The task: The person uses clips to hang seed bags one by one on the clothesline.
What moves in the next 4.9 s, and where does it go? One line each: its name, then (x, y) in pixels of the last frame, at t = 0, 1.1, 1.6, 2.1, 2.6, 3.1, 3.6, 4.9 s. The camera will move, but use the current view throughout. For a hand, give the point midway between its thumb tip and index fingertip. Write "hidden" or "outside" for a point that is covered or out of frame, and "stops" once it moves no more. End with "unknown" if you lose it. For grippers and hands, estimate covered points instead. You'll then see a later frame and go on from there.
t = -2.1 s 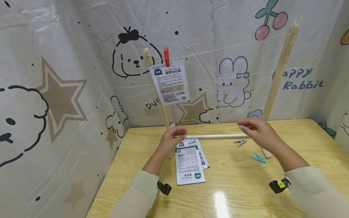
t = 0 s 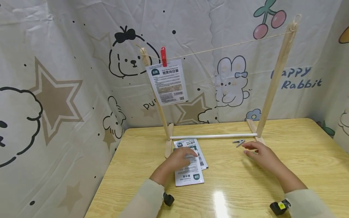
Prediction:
left hand: (192, 158) (195, 163) (195, 165) (195, 165) (195, 163) (197, 162) (198, 162) (195, 160)

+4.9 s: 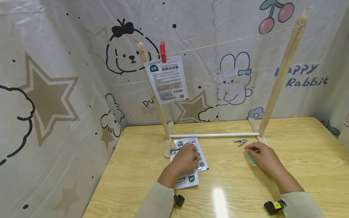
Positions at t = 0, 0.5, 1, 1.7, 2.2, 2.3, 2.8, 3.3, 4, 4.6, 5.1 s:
white lavender seed packet with teal edge: (184, 169) (187, 166) (193, 163) (195, 160) (195, 157) (196, 156) (198, 151) (199, 141) (197, 136) stops
light blue clothespin: (252, 159) (252, 158) (249, 156) (248, 153) (248, 153) (248, 153) (247, 152) (248, 152) (247, 150) (246, 149) (245, 148)
left hand: (196, 160) (195, 155) (194, 149) (193, 147) (190, 144) (191, 144) (189, 141) (187, 137) (184, 134) stops

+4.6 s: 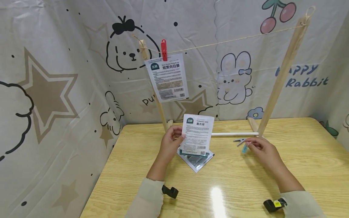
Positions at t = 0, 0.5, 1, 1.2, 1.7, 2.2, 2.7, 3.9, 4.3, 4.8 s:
white lavender seed packet with teal edge: (197, 135) (198, 135) (197, 133) (197, 133) (196, 132) (195, 129) (196, 126) (197, 119) (197, 117) (195, 114)
light blue clothespin: (245, 148) (244, 147) (244, 147) (244, 146) (243, 144) (244, 142) (244, 141) (246, 138) (247, 136) (248, 134)
left hand: (184, 131) (184, 132) (184, 131) (183, 131) (182, 131) (182, 128) (182, 125) (182, 119) (182, 117) (181, 115)
right hand: (244, 141) (243, 140) (243, 140) (243, 140) (242, 138) (242, 136) (243, 135) (246, 131) stops

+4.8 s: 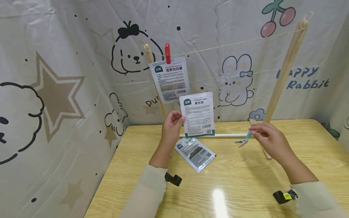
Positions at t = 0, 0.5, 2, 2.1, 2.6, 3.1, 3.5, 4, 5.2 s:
white lavender seed packet with teal edge: (197, 115) (198, 114) (198, 107) (199, 107) (200, 105) (201, 102) (202, 100) (203, 97) (206, 91)
light blue clothespin: (249, 134) (251, 131) (254, 124) (253, 124) (253, 121) (254, 119) (252, 118) (253, 115) (249, 101)
left hand: (183, 115) (183, 113) (184, 108) (184, 108) (184, 106) (185, 104) (186, 102) (187, 99) (188, 93)
right hand: (248, 131) (250, 127) (252, 120) (251, 120) (251, 118) (252, 115) (251, 113) (250, 110) (250, 101)

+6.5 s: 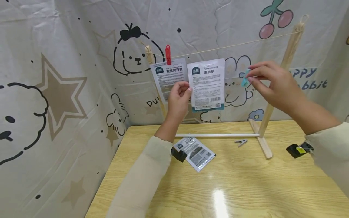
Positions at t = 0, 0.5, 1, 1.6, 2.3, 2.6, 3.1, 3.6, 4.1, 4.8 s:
white lavender seed packet with teal edge: (207, 85) (208, 84) (207, 82) (207, 81) (208, 81) (208, 80) (208, 79) (210, 78) stops
light blue clothespin: (245, 81) (240, 69) (234, 56) (227, 45) (217, 43) (215, 44) (213, 48) (212, 50) stops
left hand: (190, 87) (191, 86) (191, 85) (190, 84) (191, 83) (192, 83) (192, 82) (193, 81) (194, 83) (192, 85)
right hand: (246, 81) (242, 69) (237, 54) (231, 40) (221, 36) (219, 36) (214, 41) (211, 42) (210, 44) (220, 40)

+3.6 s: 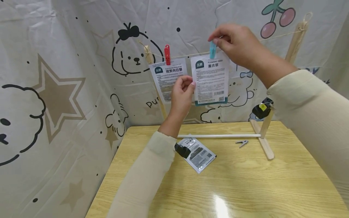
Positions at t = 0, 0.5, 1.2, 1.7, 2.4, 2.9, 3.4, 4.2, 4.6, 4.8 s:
left hand: (193, 81) (194, 84) (192, 86) (190, 86) (187, 91) (188, 94) (189, 96) (189, 102) (189, 104) (188, 106)
right hand: (211, 41) (210, 43) (221, 39) (228, 43) (232, 59) (234, 69) (233, 77) (235, 89) (237, 93) (237, 95)

